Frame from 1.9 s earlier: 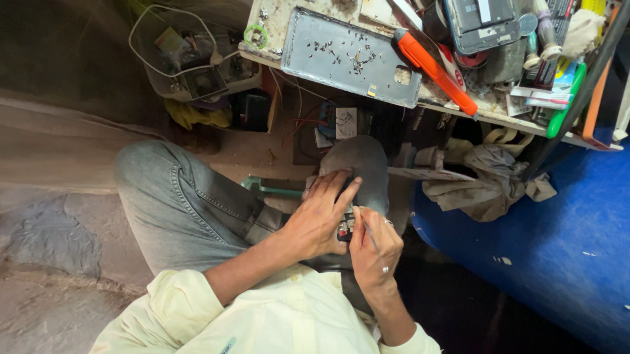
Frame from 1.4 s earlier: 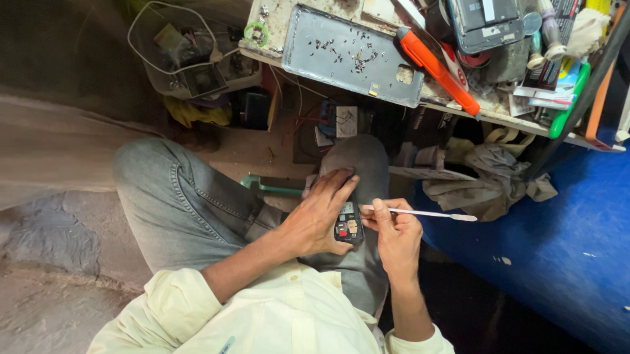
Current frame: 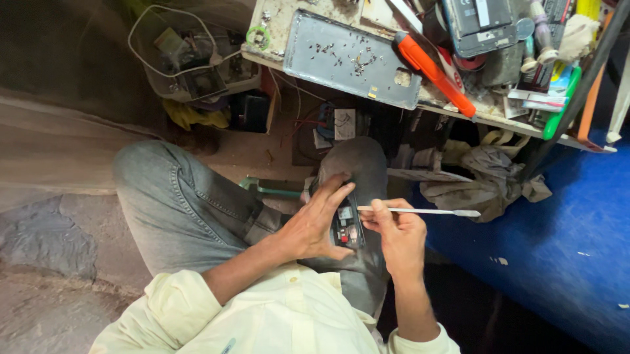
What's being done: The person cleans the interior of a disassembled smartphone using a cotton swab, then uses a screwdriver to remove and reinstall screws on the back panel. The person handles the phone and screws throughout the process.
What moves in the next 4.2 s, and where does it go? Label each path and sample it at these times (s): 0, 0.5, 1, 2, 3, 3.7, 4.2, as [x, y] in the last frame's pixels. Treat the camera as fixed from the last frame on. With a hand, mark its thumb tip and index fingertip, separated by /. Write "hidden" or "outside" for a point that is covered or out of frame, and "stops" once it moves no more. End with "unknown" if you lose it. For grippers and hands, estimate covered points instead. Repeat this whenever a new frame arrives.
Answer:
thin metal pry tool: [418, 210] [419, 229] [415, 227] [410, 245] [386, 220] [413, 208] [413, 216]
right hand: [376, 203]/[372, 206] [379, 219]/[374, 221] [374, 218]/[369, 222] [371, 220]/[368, 218] [358, 198]/[364, 201] [371, 197]/[366, 200] [371, 203]/[367, 205]

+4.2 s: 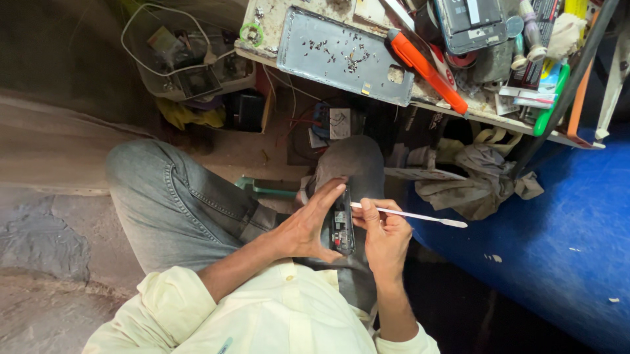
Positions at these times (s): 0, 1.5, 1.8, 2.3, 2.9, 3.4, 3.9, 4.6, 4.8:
thin metal pry tool: [408, 214] [423, 228] [400, 244] [384, 261] [377, 261] [413, 243] [411, 244] [413, 251] [421, 246]
left hand: [345, 256]/[348, 180] [344, 267]/[343, 176] [340, 273]/[344, 180] [353, 233]/[350, 195] [347, 229]/[344, 193] [340, 229]/[332, 192] [340, 230]/[335, 192] [337, 236]/[341, 196] [339, 239]/[352, 205]
right hand: [367, 201]/[363, 204] [389, 208]/[379, 202] [374, 223]/[349, 211] [351, 232]/[351, 205] [347, 237]/[354, 209] [379, 224]/[374, 211] [369, 227]/[367, 218] [372, 230]/[370, 221] [382, 226]/[379, 219]

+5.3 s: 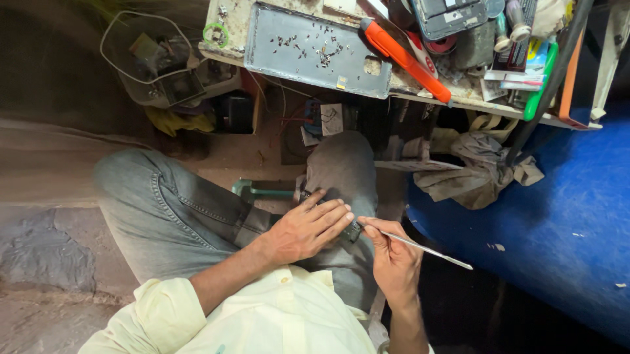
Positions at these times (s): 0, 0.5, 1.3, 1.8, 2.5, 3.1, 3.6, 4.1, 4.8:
black disassembled smartphone: [345, 228] [347, 232] [345, 233] [344, 234] [340, 231] [337, 222] [330, 218] stops
thin metal pry tool: [413, 244] [421, 223] [423, 242] [423, 238] [415, 231] [412, 249] [398, 267] [383, 290] [397, 255]
left hand: [338, 238]/[356, 211] [339, 235]/[361, 215] [341, 235]/[362, 216] [341, 239]/[363, 216] [332, 244]/[356, 215] [336, 235]/[343, 192] [347, 252]/[325, 170] [348, 251]/[324, 167] [346, 249]/[331, 174]
right hand: [369, 227]/[366, 220] [378, 223]/[370, 221] [376, 233]/[372, 228] [381, 232]/[373, 228] [370, 224]/[366, 220] [368, 226]/[369, 222] [358, 237]/[360, 231] [352, 244]/[355, 237] [352, 233]/[352, 223]

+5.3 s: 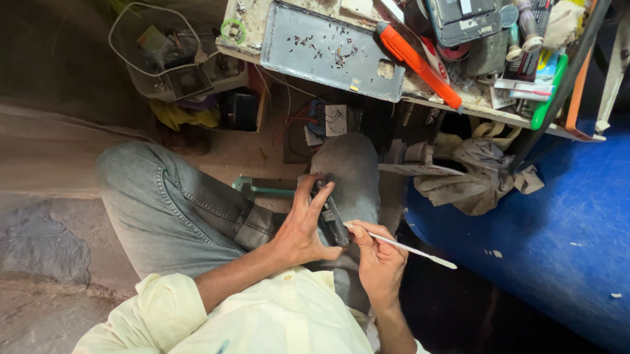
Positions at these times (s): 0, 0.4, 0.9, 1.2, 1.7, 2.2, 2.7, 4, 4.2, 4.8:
black disassembled smartphone: [330, 216] [329, 213] [330, 216] [329, 214] [331, 221] [332, 226] [334, 235] [335, 243] [332, 246] [328, 259]
thin metal pry tool: [399, 245] [358, 269] [397, 230] [368, 269] [391, 264] [370, 266] [382, 265] [380, 256] stops
left hand: [347, 248]/[337, 175] [344, 246]/[337, 173] [346, 249]/[338, 174] [344, 250]/[340, 175] [346, 261]/[330, 172] [342, 270]/[329, 182] [337, 283]/[332, 191] [338, 244]/[344, 199] [335, 249]/[342, 206] [334, 261]/[342, 221]
right hand: [356, 229]/[354, 222] [349, 230]/[347, 223] [355, 221]/[353, 216] [346, 230]/[346, 222] [351, 235]/[352, 224] [345, 237]/[342, 218] [347, 241]/[334, 222] [350, 231]/[355, 207] [346, 231]/[347, 211] [347, 238]/[347, 230]

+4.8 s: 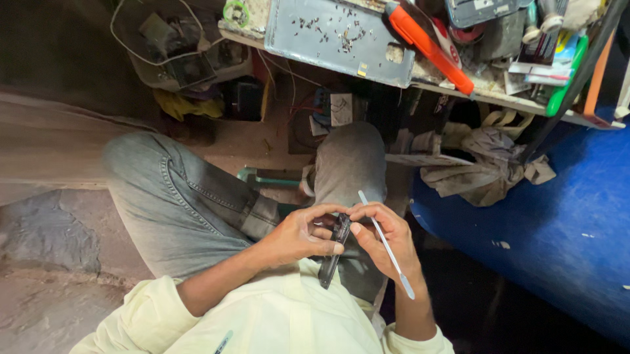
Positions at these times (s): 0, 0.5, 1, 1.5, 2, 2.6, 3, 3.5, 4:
black disassembled smartphone: [334, 250] [334, 255] [334, 256] [335, 256] [337, 258] [335, 254] [336, 251] [331, 206] [331, 200]
thin metal pry tool: [386, 245] [384, 248] [381, 249] [384, 248] [388, 244] [392, 233] [395, 230] [375, 242] [366, 256]
left hand: [340, 251]/[347, 211] [336, 256]/[351, 218] [335, 257]/[352, 220] [339, 255]/[356, 219] [339, 247]/[357, 218] [341, 246]/[364, 216] [338, 236]/[362, 215] [321, 196]/[333, 169] [322, 198]/[323, 159]
right hand: [353, 228]/[352, 221] [355, 231]/[354, 223] [355, 235]/[354, 224] [356, 239]/[356, 224] [358, 239]/[357, 227] [359, 230]/[358, 226] [359, 224]/[355, 214] [343, 225]/[353, 209] [331, 236]/[342, 208]

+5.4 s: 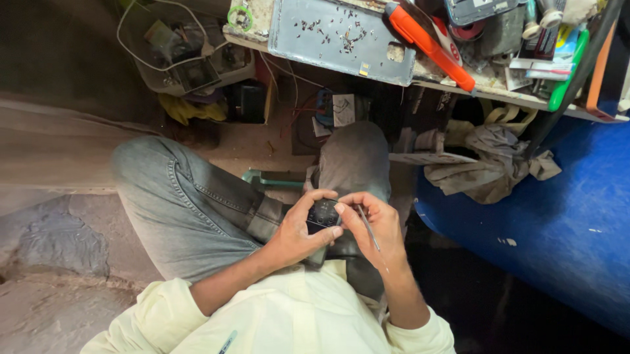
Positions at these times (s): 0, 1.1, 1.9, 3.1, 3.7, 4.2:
black disassembled smartphone: [321, 222] [309, 241] [309, 242] [319, 226] [319, 220] [323, 225]
thin metal pry tool: [371, 232] [359, 262] [345, 275] [365, 267] [364, 265] [377, 255]
left hand: [338, 231]/[335, 199] [317, 217]/[311, 204] [309, 221]/[314, 205] [320, 216]/[316, 182] [322, 218]/[315, 181] [322, 244]/[325, 191]
right hand: [341, 208]/[339, 206] [329, 246]/[326, 232] [313, 255]/[321, 236] [329, 237]/[333, 217] [326, 237]/[330, 217] [343, 226]/[334, 214]

